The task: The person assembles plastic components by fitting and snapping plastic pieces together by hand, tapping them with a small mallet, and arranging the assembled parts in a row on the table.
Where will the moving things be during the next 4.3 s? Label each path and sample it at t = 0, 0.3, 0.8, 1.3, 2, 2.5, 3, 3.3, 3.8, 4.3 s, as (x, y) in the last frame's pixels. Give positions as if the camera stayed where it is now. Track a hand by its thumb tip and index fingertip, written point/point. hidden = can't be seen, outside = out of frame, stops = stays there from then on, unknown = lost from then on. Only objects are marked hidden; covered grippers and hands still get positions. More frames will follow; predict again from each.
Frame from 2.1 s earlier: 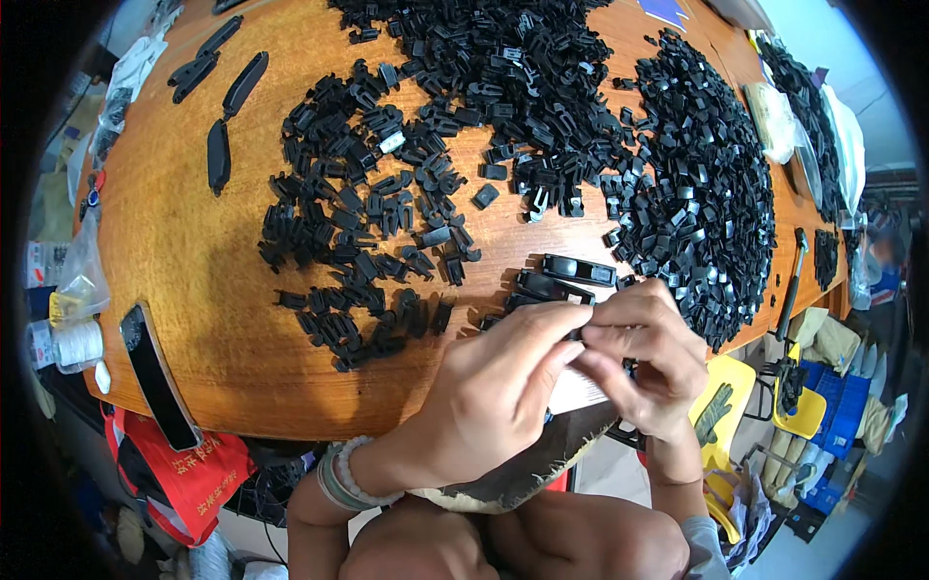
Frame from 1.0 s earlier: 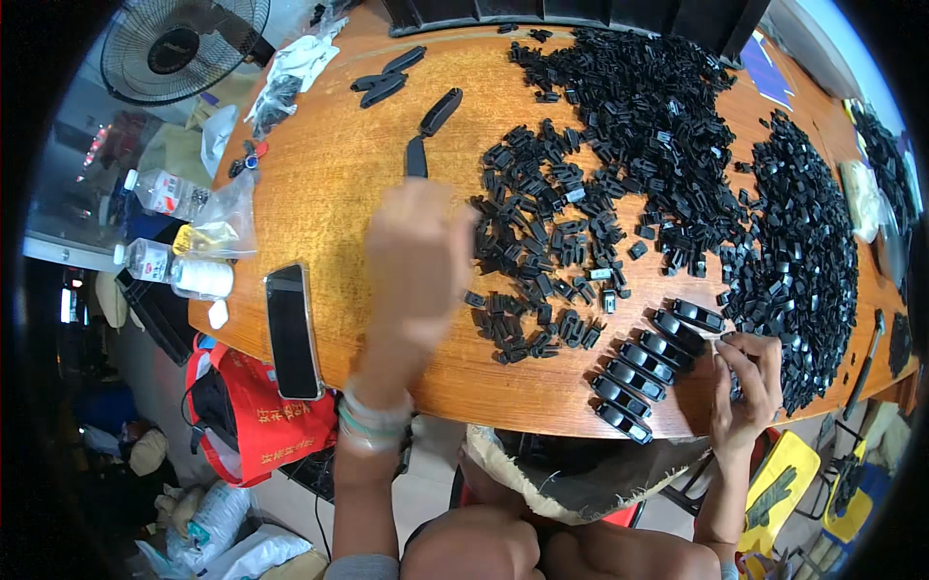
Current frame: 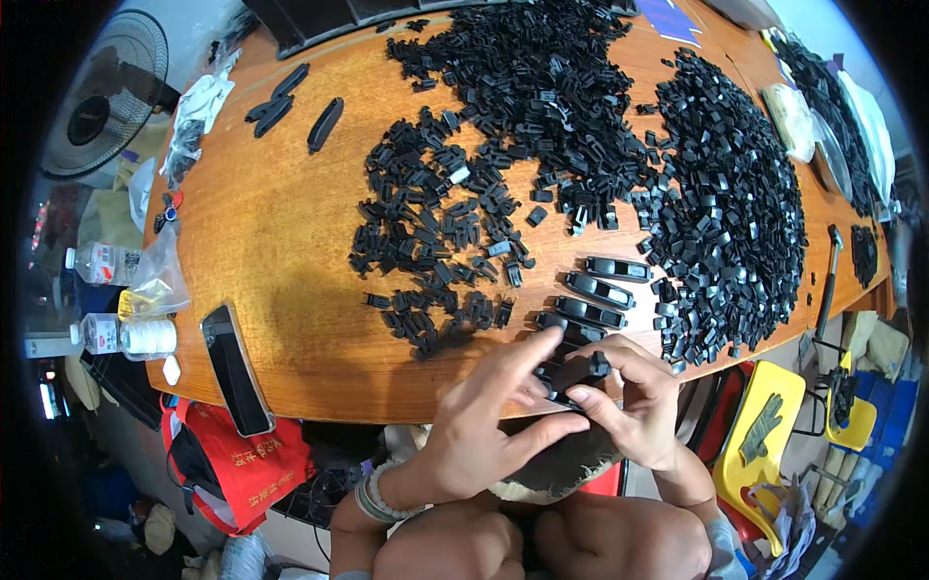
long black plastic housing: (578, 373) (610, 407) (597, 410) (575, 402) (586, 394) (557, 376) (588, 354) (605, 342) hidden hidden
assembled black plastic part: (569, 398) (569, 399) (568, 401) (566, 403) hidden hidden hidden (587, 405) stops
left hand: (570, 406)/(545, 328) (583, 429)/(594, 395) (547, 419)/(552, 398) (541, 421)/(533, 413) (543, 416)/(545, 403) (542, 420)/(534, 414) (549, 417)/(534, 414) (566, 413)/(567, 371) (582, 416)/(570, 369) (606, 421)/(589, 354)
right hand: (565, 394)/(573, 362) (640, 425)/(620, 346) (745, 406)/(653, 458) (704, 442)/(627, 464) (732, 414)/(646, 450) (674, 390)/(618, 432) (702, 388)/(626, 424) (747, 332)/(659, 398) (728, 325)/(658, 387) (748, 302)/(674, 368)

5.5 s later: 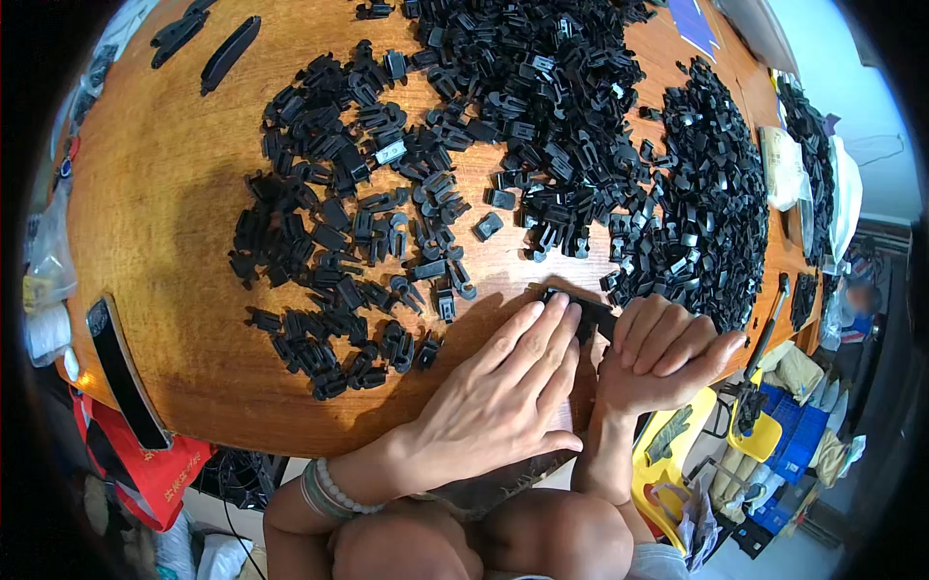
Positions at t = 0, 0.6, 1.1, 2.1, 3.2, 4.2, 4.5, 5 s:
long black plastic housing: (610, 325) (605, 404) (594, 477) (472, 405) (511, 400) (492, 419) (522, 344) (534, 347)
long black plastic housing: (229, 54) (229, 54) (229, 54) (229, 54) (229, 54) (229, 54) (221, 50) (342, 317)
small black plastic clip: hidden hidden hidden (534, 312) (538, 371) hidden hidden hidden
left hand: (580, 444)/(561, 346) (534, 498)/(500, 332) (458, 502)/(451, 387) (465, 400)/(485, 371) (503, 410)/(504, 346) (457, 421)/(466, 382) (213, 49)/(201, 35) (360, 339)/(330, 295)
right hand: (749, 340)/(664, 384) (649, 293)/(590, 288) (640, 443)/(539, 431) (536, 319)/(549, 307) (532, 392)/(559, 376) (535, 421)/(522, 390) (572, 344)/(580, 322) (515, 214)/(524, 196)

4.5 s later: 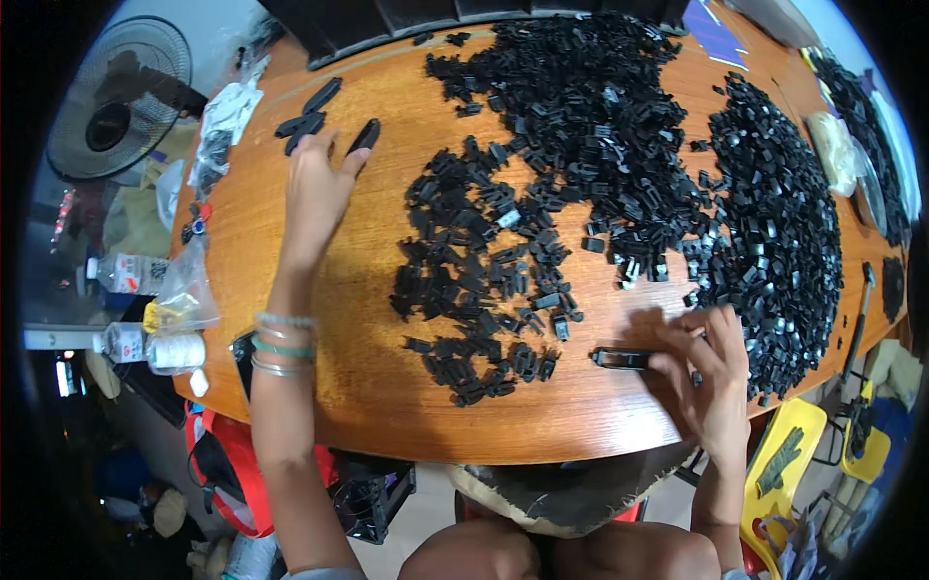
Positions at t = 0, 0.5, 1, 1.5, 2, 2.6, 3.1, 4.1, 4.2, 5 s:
long black plastic housing: (361, 144) (493, 326) (575, 378) (589, 399) (604, 412) (615, 410) stops
long black plastic housing: (305, 133) (305, 133) (305, 133) (305, 133) (305, 133) (302, 134) (332, 118) (523, 389) (517, 399) (577, 430)
long black plastic housing: (322, 96) (322, 96) (322, 96) (322, 96) (322, 96) (322, 96) (345, 105) (318, 252) stops
small black plastic clip: hidden (609, 253) (608, 352) (603, 356) hidden hidden hidden hidden hidden hidden
small black plastic clip: hidden hidden hidden hidden hidden hidden hidden (619, 229) (620, 232) (590, 404)
left hand: (354, 142)/(338, 130) (503, 344)/(482, 315) (545, 384)/(562, 333) (581, 417)/(582, 363) (594, 431)/(611, 383) (319, 150)/(308, 132) (344, 123)/(328, 108) (500, 412)/(495, 374) (506, 423)/(505, 387) (569, 431)/(589, 396)
right hand: (669, 357)/(672, 335) (613, 256)/(618, 241) (615, 365)/(625, 354) (609, 393)/(617, 366) (622, 427)/(608, 383) (635, 422)/(638, 390) (661, 306)/(660, 284) (624, 237)/(626, 227) (623, 240)/(625, 229) (598, 411)/(597, 397)

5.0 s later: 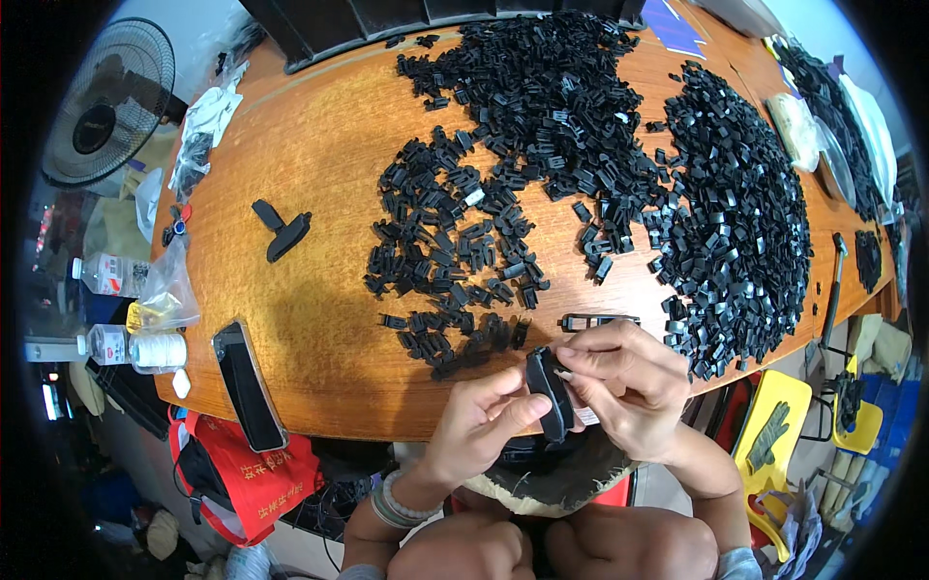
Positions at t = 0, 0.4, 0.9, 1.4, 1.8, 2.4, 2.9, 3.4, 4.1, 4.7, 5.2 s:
long black plastic housing: (549, 393) (550, 389) (591, 418) (602, 348) stops
long black plastic housing: (289, 236) (289, 236) (289, 236) (291, 230) (282, 242) (574, 384) (572, 403) (556, 439) (589, 411) (586, 380) (586, 380)
long black plastic housing: (270, 217) (270, 217) (270, 217) (270, 217) (270, 217) (270, 217) (270, 217) (270, 217) (297, 238) (282, 247) (320, 320)
small black plastic clip: hidden hidden hidden hidden (589, 208) (605, 370) hidden hidden hidden hidden hidden
left hand: (541, 397)/(559, 363) (547, 394)/(558, 361) (443, 368)/(451, 364) (282, 244)/(274, 222) (285, 250)/(271, 230) (553, 395)/(563, 357) (557, 389)/(573, 365) (561, 418)/(567, 411) (306, 236)/(284, 232) (279, 234)/(268, 247) (309, 317)/(295, 311)
right hand: (569, 374)/(564, 355) (582, 398)/(558, 357) (620, 429)/(614, 399) (596, 218)/(601, 214) (603, 217)/(608, 206) (607, 377)/(609, 361) (584, 394)/(589, 372) (599, 426)/(576, 396) (625, 427)/(623, 389) (629, 358)/(630, 331) (607, 229)/(610, 217)

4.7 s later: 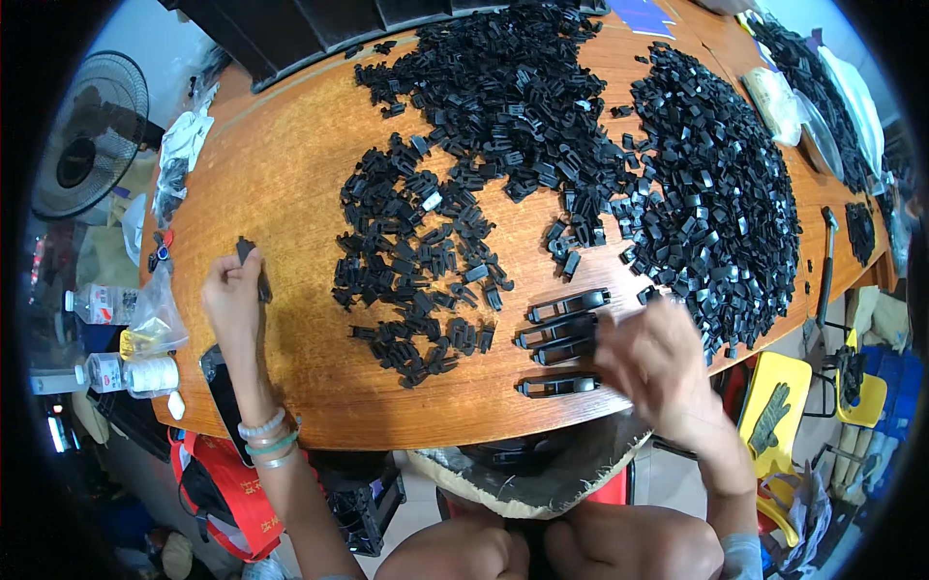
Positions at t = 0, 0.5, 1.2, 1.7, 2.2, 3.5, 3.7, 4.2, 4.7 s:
long black plastic housing: (254, 268) (282, 341) (502, 393) (542, 404) (551, 393) (575, 392) (578, 419) (577, 393) (584, 387)
small black plastic clip: hidden hidden (521, 350) (588, 378) (571, 378) hidden hidden hidden hidden
left hand: (251, 255)/(243, 268) (276, 337)/(263, 332) (495, 390)/(487, 346) (530, 435)/(539, 394) (536, 425)/(538, 363) (555, 423)/(572, 375) (550, 437)/(575, 397) (547, 420)/(556, 399) (560, 415)/(563, 393)
right hand: (604, 356)/(601, 328) (572, 224)/(574, 211) (537, 361)/(531, 339) (581, 386)/(587, 370) (572, 389)/(589, 373) (584, 410)/(586, 379) (598, 415)/(591, 385) (605, 396)/(610, 369) (637, 258)/(622, 231)

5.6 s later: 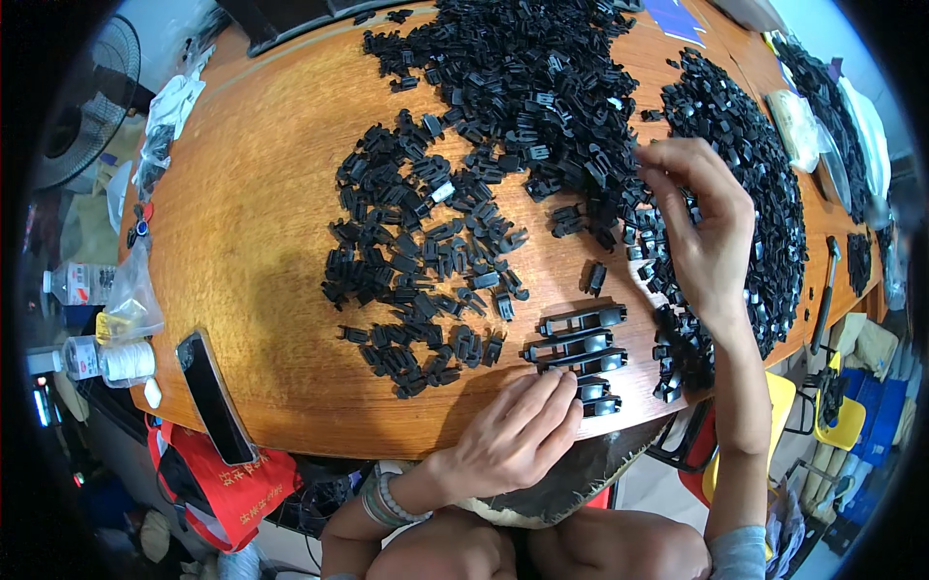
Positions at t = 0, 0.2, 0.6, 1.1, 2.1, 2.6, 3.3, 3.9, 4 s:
small mallet with yellow tip: (827, 290) (827, 290) (827, 290) (831, 296) (671, 431) (640, 411) (666, 368) (640, 334) (719, 310)
left hand: (570, 427)/(571, 402) (573, 426)/(575, 400) (566, 426)/(575, 400) (558, 418)/(574, 393) (558, 428)/(574, 397) (560, 429)/(574, 399) (580, 425)/(582, 369) stops
right hand: (646, 184)/(635, 162) (615, 249)/(591, 221) (815, 271)/(823, 248) (817, 297)/(827, 292) (676, 459)/(674, 423) (666, 451)/(648, 411) (685, 414)/(677, 370) (674, 394)/(660, 335) (725, 367)/(733, 312)

